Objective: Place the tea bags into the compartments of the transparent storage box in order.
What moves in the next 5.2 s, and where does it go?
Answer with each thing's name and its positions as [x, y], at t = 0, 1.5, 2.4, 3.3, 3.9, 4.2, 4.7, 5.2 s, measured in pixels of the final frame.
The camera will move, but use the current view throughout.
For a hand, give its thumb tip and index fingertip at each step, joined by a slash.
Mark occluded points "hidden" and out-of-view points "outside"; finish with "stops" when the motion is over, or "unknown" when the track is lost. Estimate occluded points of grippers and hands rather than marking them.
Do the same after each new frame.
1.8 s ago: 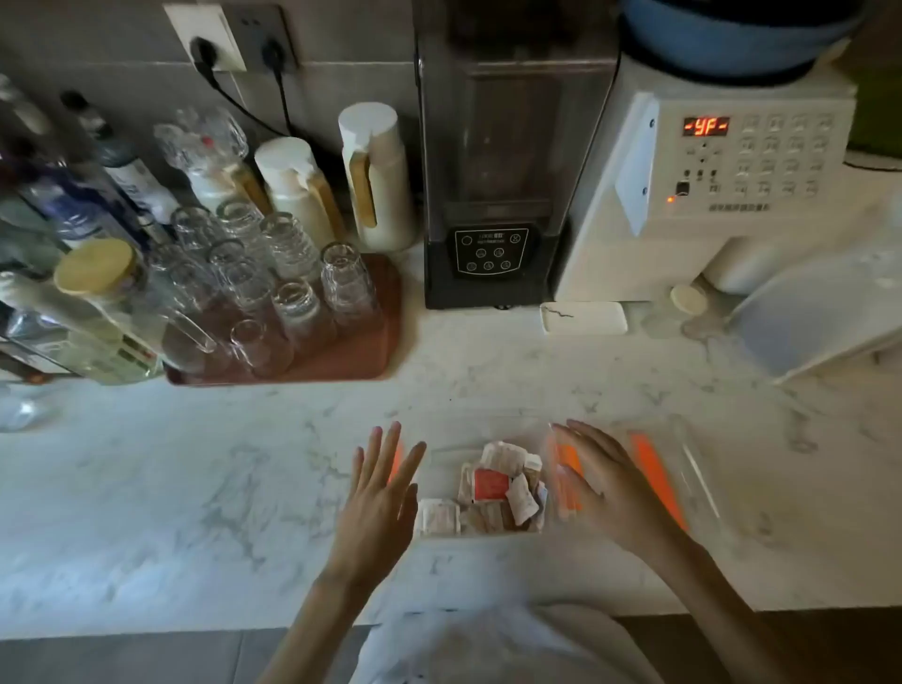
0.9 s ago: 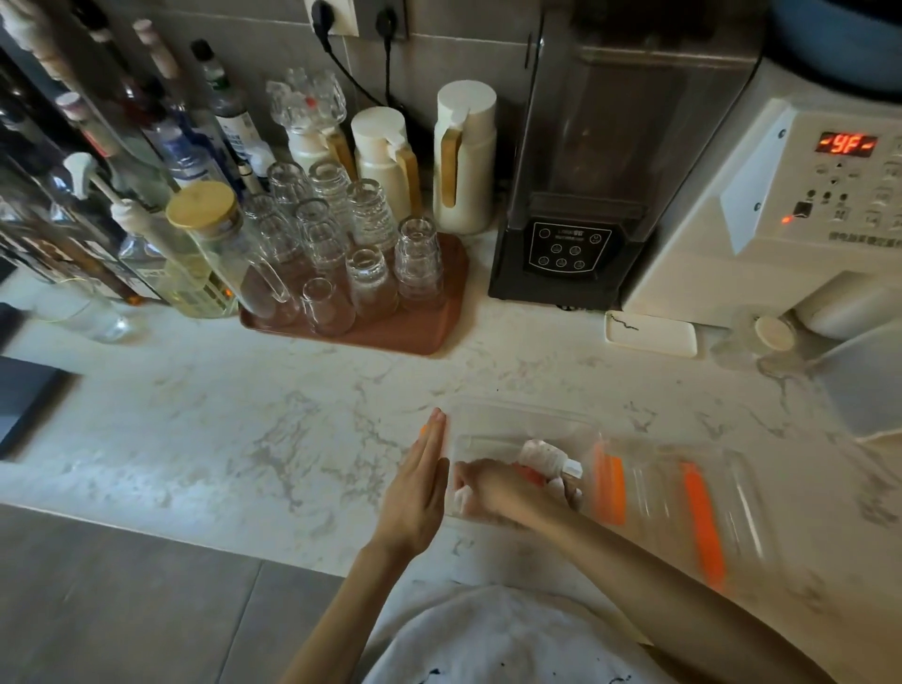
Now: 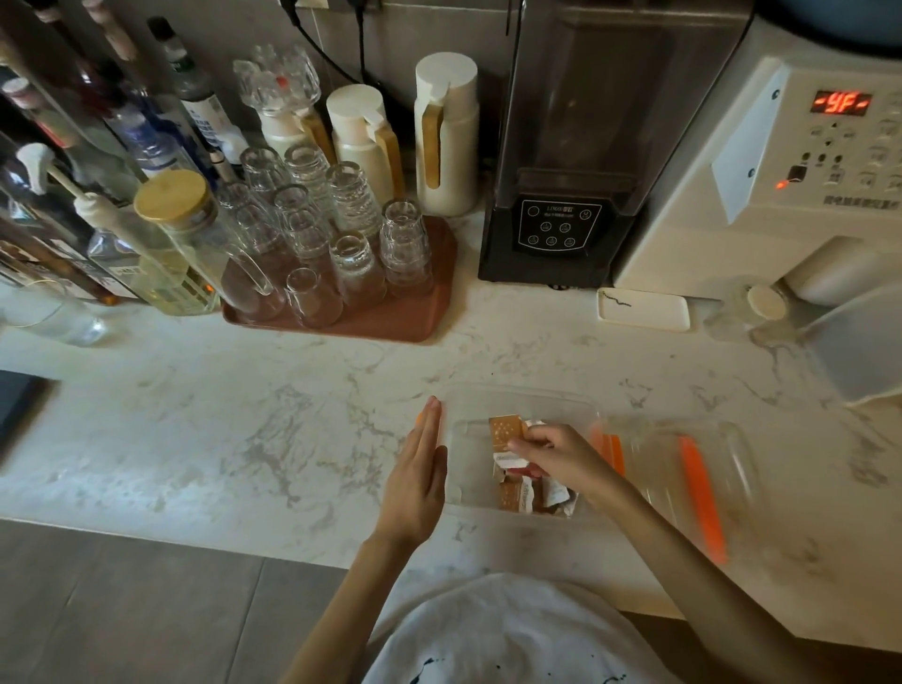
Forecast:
brown and white tea bag: [507, 439] [468, 487] stops
brown and white tea bag: hidden hidden hidden [487, 448] [469, 438] stops
right hand: [510, 441]/[514, 457] [466, 475]/[462, 471] [520, 472]/[509, 468] [492, 445]/[489, 435] [493, 444]/[479, 420] [482, 461]/[470, 431] [489, 459]/[466, 459] [517, 475]/[500, 475]

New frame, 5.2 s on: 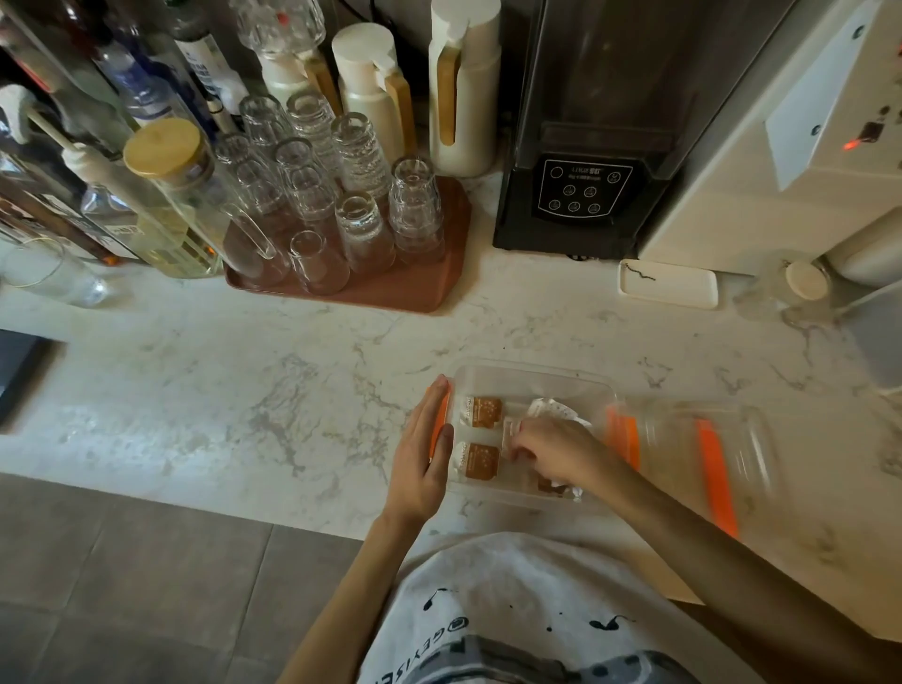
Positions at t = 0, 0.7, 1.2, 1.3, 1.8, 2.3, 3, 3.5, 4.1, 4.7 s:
brown and white tea bag: hidden [528, 429] [517, 420] [518, 422] [531, 428] [479, 455] [473, 463] stops
brown and white tea bag: hidden hidden hidden hidden [525, 449] [525, 448] [524, 447] [506, 435] [478, 418] [480, 415]
right hand: [526, 454]/[508, 453] [526, 411]/[508, 414] [515, 423]/[511, 406] [508, 422]/[504, 408] [539, 428]/[522, 430] [476, 444]/[465, 431] [517, 419]/[504, 412] [504, 421]/[499, 422] [489, 414]/[475, 392] [526, 413]/[505, 389]

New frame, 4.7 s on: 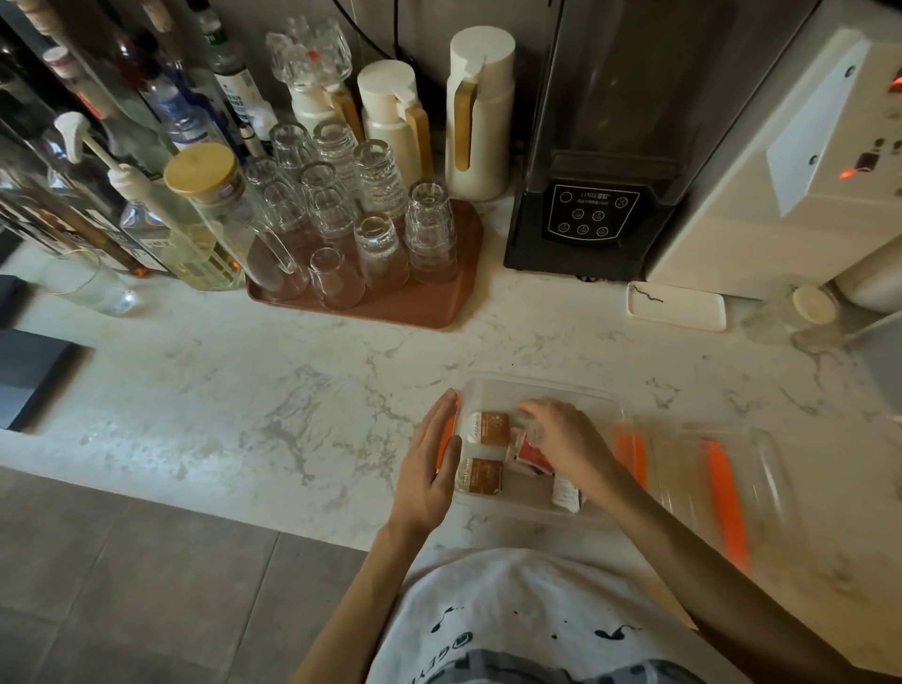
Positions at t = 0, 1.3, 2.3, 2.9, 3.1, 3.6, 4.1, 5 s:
brown and white tea bag: hidden [535, 434] [488, 426] stops
brown and white tea bag: hidden [557, 494] [557, 494] [557, 494] [557, 494] [557, 494] [554, 495] [513, 443]
right hand: [533, 428]/[513, 404] [552, 436]/[552, 429] [511, 445]/[494, 424] [492, 457]/[477, 440] [495, 459]/[472, 440] [507, 446]/[468, 436] [560, 489]/[552, 482] [520, 446]/[512, 433]

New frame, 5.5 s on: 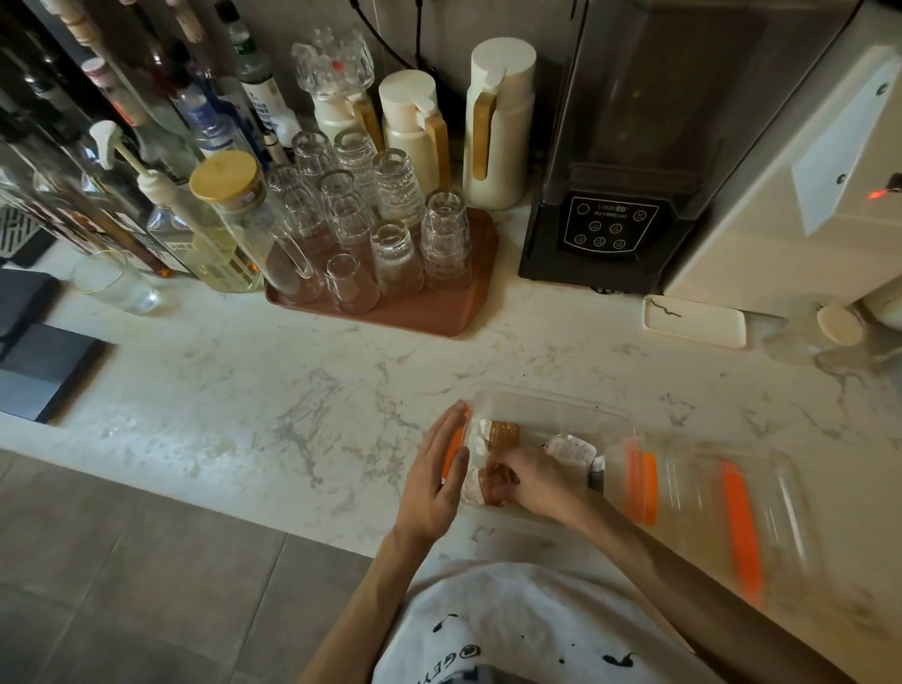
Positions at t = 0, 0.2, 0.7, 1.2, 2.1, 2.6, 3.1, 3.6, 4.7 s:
brown and white tea bag: [569, 451] [569, 451] [569, 451] [566, 452] [559, 454] [562, 465] [534, 441] [503, 445] [498, 438]
right hand: [496, 486]/[486, 468] [504, 486]/[492, 470] [494, 487]/[488, 466] [545, 449]/[531, 443] [600, 479]/[575, 465] [567, 455]/[546, 442] [544, 433]/[532, 437] [516, 446]/[516, 444] [522, 441]/[509, 428]

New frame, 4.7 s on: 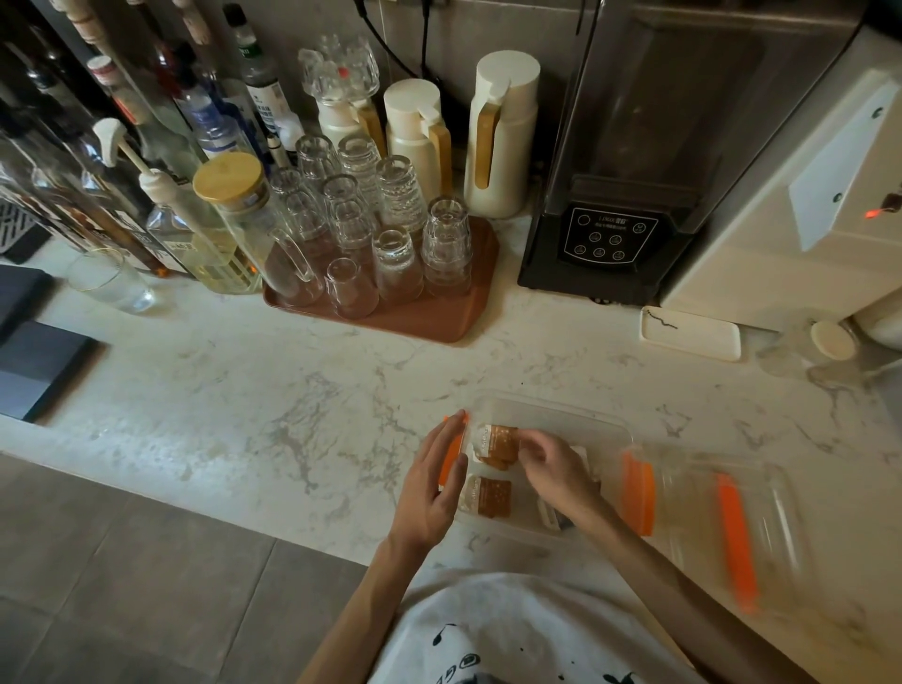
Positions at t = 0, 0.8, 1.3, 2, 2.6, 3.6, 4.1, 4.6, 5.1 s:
brown and white tea bag: hidden hidden [552, 462] [551, 451] [510, 493] [486, 496] stops
red and black tea bag: hidden hidden hidden [552, 474] [552, 474] [552, 474] [540, 464] [561, 487] [583, 511]
right hand: [519, 449]/[507, 436] [558, 483]/[545, 447] [577, 484]/[550, 461] [554, 445]/[548, 426] [512, 485]/[505, 458] [507, 488]/[478, 472] [537, 466]/[549, 452] [557, 488]/[556, 461] [586, 490]/[553, 496]

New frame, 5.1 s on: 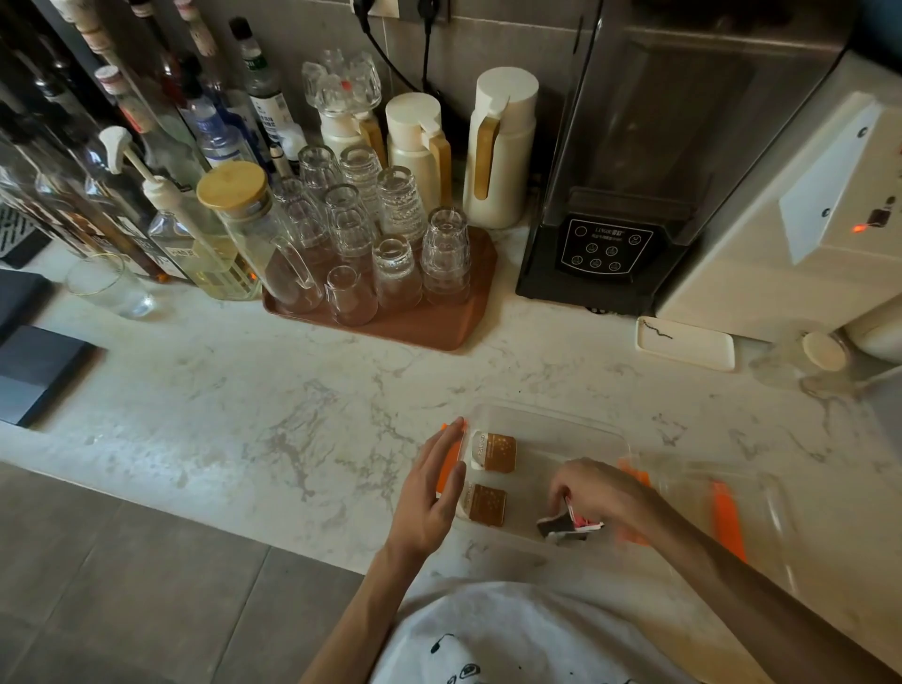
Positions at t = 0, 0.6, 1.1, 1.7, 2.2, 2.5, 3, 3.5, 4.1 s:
red and black tea bag: [581, 519] [548, 483] [539, 469] [547, 458] stops
dark gray and white tea bag: [592, 512] [592, 512] hidden hidden hidden hidden [544, 481] [549, 483] [539, 474]
right hand: [584, 498]/[550, 504] [563, 472]/[542, 454] [568, 487]/[553, 466] [559, 506]/[551, 498] [572, 500]/[555, 487] [572, 502]/[554, 485] [537, 486]/[527, 472] [555, 513]/[523, 489] [536, 481]/[524, 478]

